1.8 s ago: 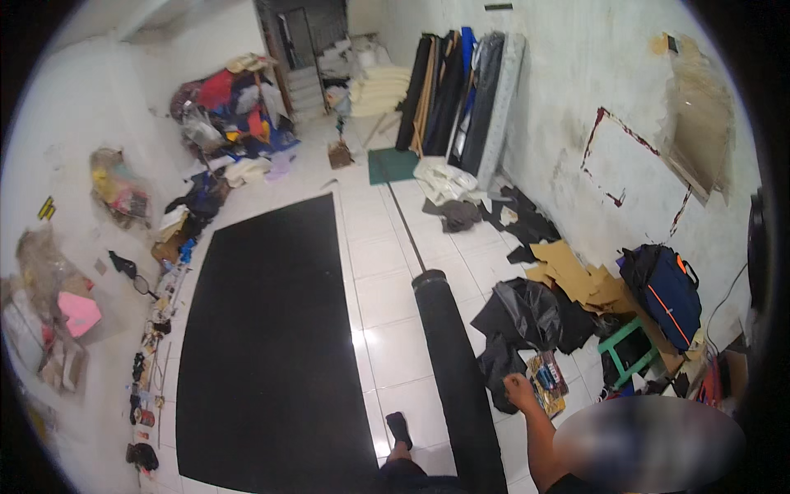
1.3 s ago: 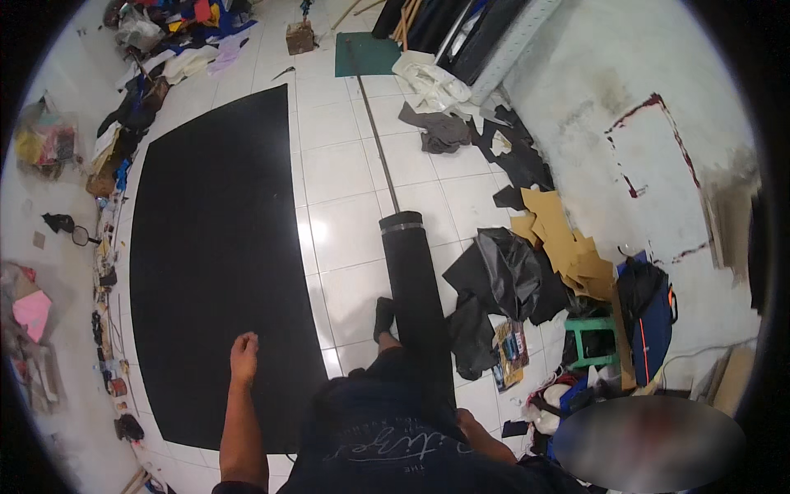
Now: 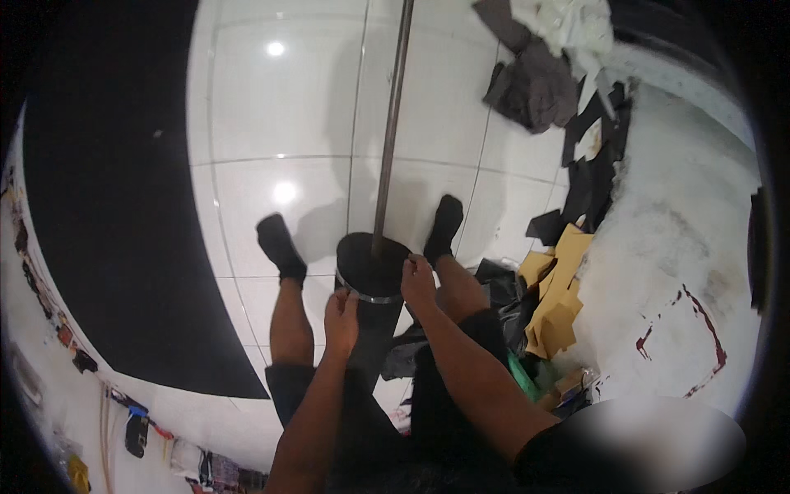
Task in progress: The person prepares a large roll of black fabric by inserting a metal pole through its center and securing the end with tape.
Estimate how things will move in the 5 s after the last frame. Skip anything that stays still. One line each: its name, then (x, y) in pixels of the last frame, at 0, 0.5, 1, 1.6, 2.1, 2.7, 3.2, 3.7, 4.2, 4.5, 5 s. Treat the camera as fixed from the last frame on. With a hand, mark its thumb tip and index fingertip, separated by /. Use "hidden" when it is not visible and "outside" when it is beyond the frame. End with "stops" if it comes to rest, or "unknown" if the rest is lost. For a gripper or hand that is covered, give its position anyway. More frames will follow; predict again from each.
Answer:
long metal pole: (393, 123) (393, 123) (361, 173) (363, 175) (362, 185) (358, 189) (359, 184) (361, 170) (359, 177) stops
roll of black fabric: (370, 309) (357, 324) (351, 324) (356, 323) (360, 323) (353, 321) (358, 317) (344, 306) (338, 302) stops
left hand: (351, 291)/(349, 288) (341, 267)/(336, 262) (336, 266)/(331, 267) (326, 265)/(329, 266) (351, 280)/(348, 278) (332, 271)/(333, 272) (335, 270)/(334, 270) (333, 269)/(331, 267) stops
right hand: (404, 260)/(409, 255) (384, 262)/(389, 256) (352, 109)/(381, 108) (375, 88)/(366, 98) (362, 99)/(370, 104) (363, 102)/(373, 108) (368, 99)/(362, 111) (362, 103)/(372, 109) (360, 79)/(361, 82) (361, 71)/(364, 76) (358, 101)/(360, 106)

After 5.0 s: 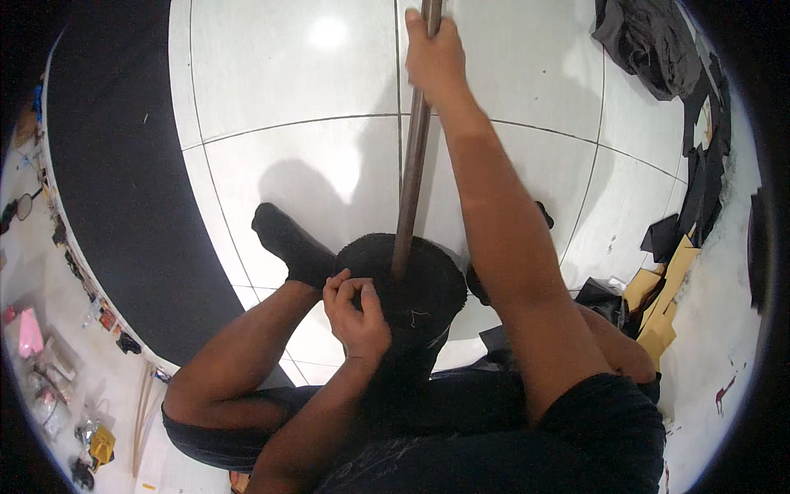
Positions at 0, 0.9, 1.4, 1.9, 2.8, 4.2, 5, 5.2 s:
long metal pole: (417, 138) (393, 100) (393, 100) (393, 100) (393, 100) (405, 94) (418, 138) (422, 134)
right hand: (417, 16)/(423, 30) (403, 271)/(401, 272) (405, 290)/(428, 284) (391, 287)/(424, 294) (385, 291)/(409, 285) (400, 4)/outside (410, 43)/(415, 61) (401, 88)/(408, 100)

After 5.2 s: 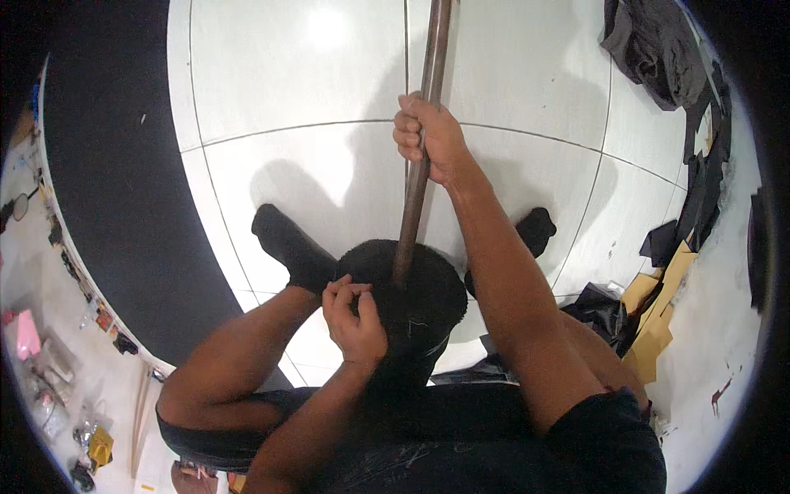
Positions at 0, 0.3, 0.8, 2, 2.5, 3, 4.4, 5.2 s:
long metal pole: (423, 146) (422, 134) (419, 160) hidden (412, 139) (405, 149) (374, 155) (402, 120)
left hand: (364, 293)/(364, 289) (364, 294)/(364, 290) (365, 302)/(365, 299) (371, 303)/(370, 297) (366, 287)/(359, 282) (440, 42)/(441, 67) (387, 38)/(386, 68) (421, 47)/(405, 68)
right hand: (398, 94)/(405, 106) (416, 18)/(439, 17) outside unknown

